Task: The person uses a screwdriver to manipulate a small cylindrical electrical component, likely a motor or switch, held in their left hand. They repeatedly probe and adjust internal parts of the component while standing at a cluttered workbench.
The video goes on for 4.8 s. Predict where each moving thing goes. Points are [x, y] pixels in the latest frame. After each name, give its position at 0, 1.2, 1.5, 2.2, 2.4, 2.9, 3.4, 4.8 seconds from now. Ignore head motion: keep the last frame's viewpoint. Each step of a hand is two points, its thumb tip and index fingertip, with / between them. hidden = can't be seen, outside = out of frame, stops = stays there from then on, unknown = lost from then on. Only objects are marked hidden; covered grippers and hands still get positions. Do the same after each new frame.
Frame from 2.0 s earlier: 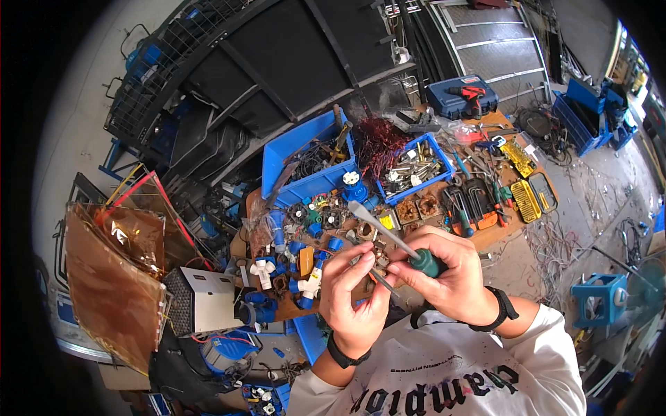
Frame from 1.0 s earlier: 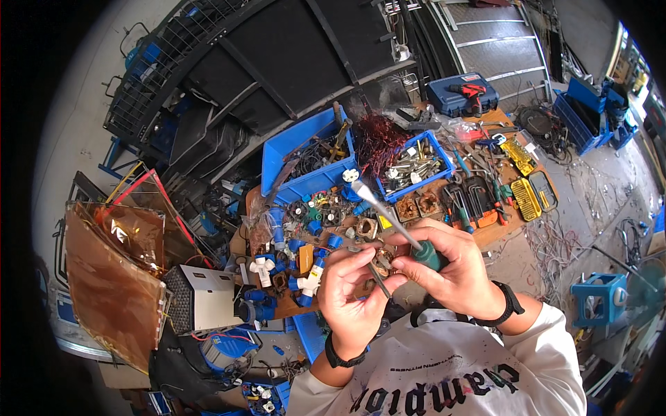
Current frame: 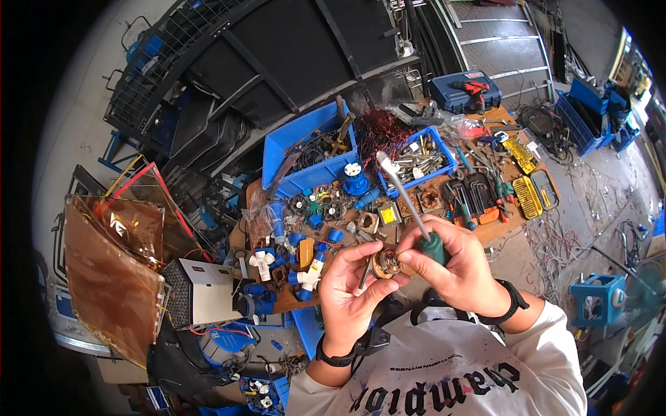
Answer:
green-handled flathead screwdriver: [418, 220] [418, 231] [445, 225] [435, 206] [413, 201] [337, 201] [291, 221] [283, 212]
small cylindrical motor part with copper coil and metal arms: [386, 263] [383, 268] [380, 269] [374, 269] [341, 276] [269, 335] [259, 366] [247, 358]
left hand: [394, 284]/[377, 245] [399, 287]/[368, 250] [385, 289]/[373, 249] [376, 284]/[368, 248] [339, 287]/[336, 256] [265, 339]/[263, 330] [262, 367]/[260, 364] [248, 360]/[251, 358]
right hand: [404, 256]/[406, 249] [408, 269]/[411, 253] [416, 261]/[418, 253] [412, 245]/[406, 243] [393, 229]/[390, 231] [331, 217]/[331, 218] [288, 231]/[291, 231] [280, 222]/[282, 220]

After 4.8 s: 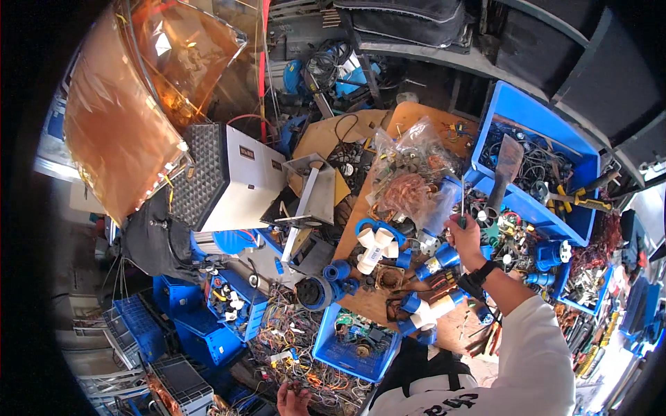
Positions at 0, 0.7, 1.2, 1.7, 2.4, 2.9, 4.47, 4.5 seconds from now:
green-handled flathead screwdriver: [463, 212] [550, 364] hidden hidden hidden hidden hidden hidden
small cylindrical motor part with copper coil and metal arms: [295, 388] outside hidden hidden hidden hidden hidden hidden
left hand: [298, 395]/[299, 388] outside/[456, 403] unknown
right hand: [448, 221]/[452, 220] [541, 386]/[552, 370] unknown

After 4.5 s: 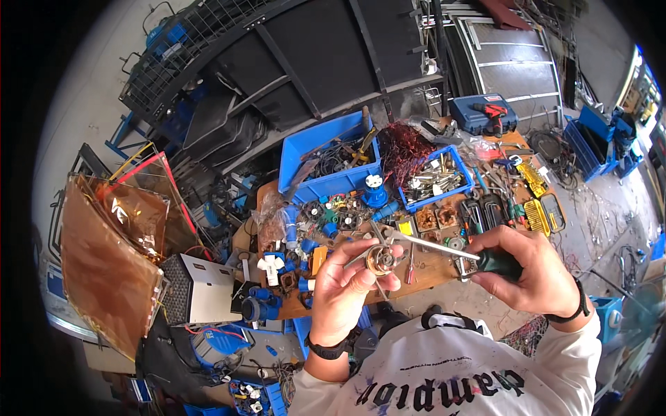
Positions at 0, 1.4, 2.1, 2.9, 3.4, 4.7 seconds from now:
green-handled flathead screwdriver: [466, 255] [421, 271] [426, 293] [412, 283] [425, 266] [443, 292]
small cylindrical motor part with copper coil and metal arms: [381, 259] [406, 282] [406, 285] [405, 284] [399, 283] [358, 274]
left hand: [369, 273]/[372, 239] [403, 299]/[395, 261] [399, 302]/[396, 267] [404, 301]/[389, 263] [400, 301]/[382, 269] [379, 284]/[335, 259]
right hand: [479, 277]/[476, 250] [433, 290]/[431, 272] [430, 295]/[428, 283] [422, 298]/[426, 278] [424, 293]/[426, 273] [467, 306]/[456, 287]

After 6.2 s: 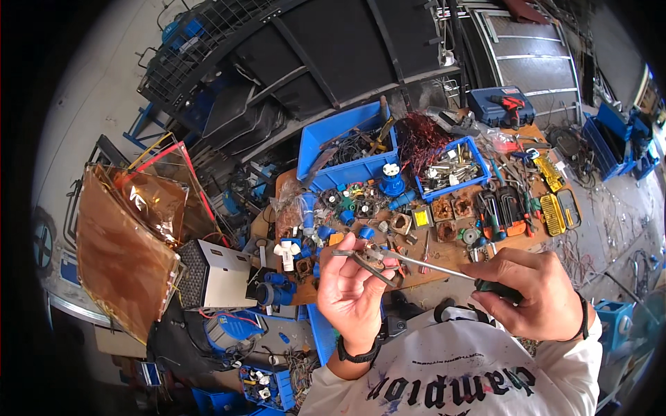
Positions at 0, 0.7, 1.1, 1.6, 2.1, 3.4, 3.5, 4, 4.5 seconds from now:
green-handled flathead screwdriver: [458, 275] [464, 271] [466, 273] [470, 253] [466, 260] [466, 265] [467, 266] [461, 283] [461, 282]
small cylindrical motor part with copper coil and metal arms: [369, 258] [376, 259] [378, 259] [381, 249] [378, 249] [381, 255] [381, 255] [376, 256] [377, 263]
left hand: [390, 273]/[349, 237] [383, 273]/[350, 231] [383, 274]/[355, 229] [375, 264]/[370, 222] [355, 257]/[381, 223] [368, 270]/[372, 226] [369, 269]/[373, 225] [367, 270]/[365, 228] [373, 278]/[365, 235]
right hand: [484, 298]/[473, 273] [491, 292]/[480, 269] [489, 293]/[477, 272] [495, 274]/[481, 251] [492, 282]/[476, 255] [496, 289]/[479, 263] [496, 292]/[478, 264] [492, 305]/[476, 280] [490, 308]/[476, 282]

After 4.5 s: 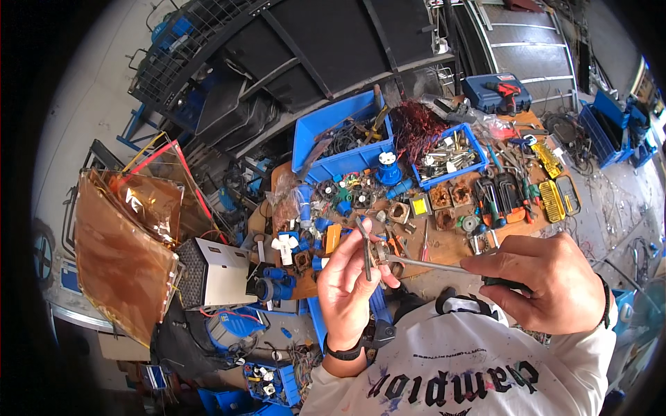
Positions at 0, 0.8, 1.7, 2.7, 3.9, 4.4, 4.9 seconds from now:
green-handled flathead screwdriver: [464, 270] [471, 260] [445, 278] [427, 297] [446, 287] stops
small cylindrical motor part with copper coil and metal arms: [376, 253] [377, 249] [360, 250] [348, 265] [358, 257] stops
left hand: [372, 269]/[361, 224] [375, 268]/[365, 222] [381, 269]/[335, 237] [367, 276]/[322, 261] [375, 274]/[331, 248] [371, 278]/[334, 242] [369, 283]/[336, 240]
right hand: [495, 296]/[480, 270] [499, 283]/[484, 256] [474, 303]/[460, 271] [453, 324]/[435, 294] [477, 308]/[459, 285] [482, 309]/[463, 283] [480, 310]/[463, 289]

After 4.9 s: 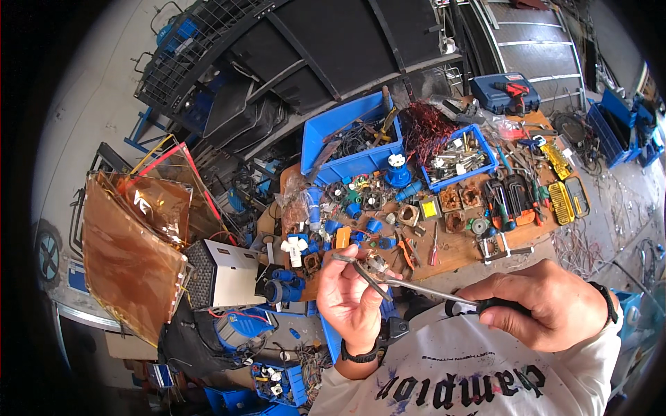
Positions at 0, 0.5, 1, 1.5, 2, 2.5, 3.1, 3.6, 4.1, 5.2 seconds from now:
green-handled flathead screwdriver: [460, 300] [461, 303] [456, 303] [462, 295] [454, 292] [433, 282] [329, 247] [300, 241] [292, 243] [294, 241]
small cylindrical motor part with copper coil and metal arms: [373, 267] [374, 266] [373, 264] [375, 254] [375, 253] [358, 247] [293, 224] [264, 222] [258, 216] [258, 214]
left hand: [379, 292]/[347, 248] [372, 286]/[350, 243] [376, 284]/[347, 245] [369, 271]/[350, 233] [375, 274]/[348, 232] [354, 267]/[339, 225] [289, 237]/[284, 213] [257, 229]/[260, 207] [253, 228]/[255, 203] [256, 224]/[255, 204]
right hand: [488, 321]/[473, 299] [491, 324]/[474, 301] [482, 326]/[468, 298] [492, 318]/[475, 292] [483, 317]/[468, 291] [460, 301]/[445, 282] [347, 262]/[335, 246] [309, 258]/[305, 241] [302, 261]/[296, 240] [305, 266]/[299, 239]

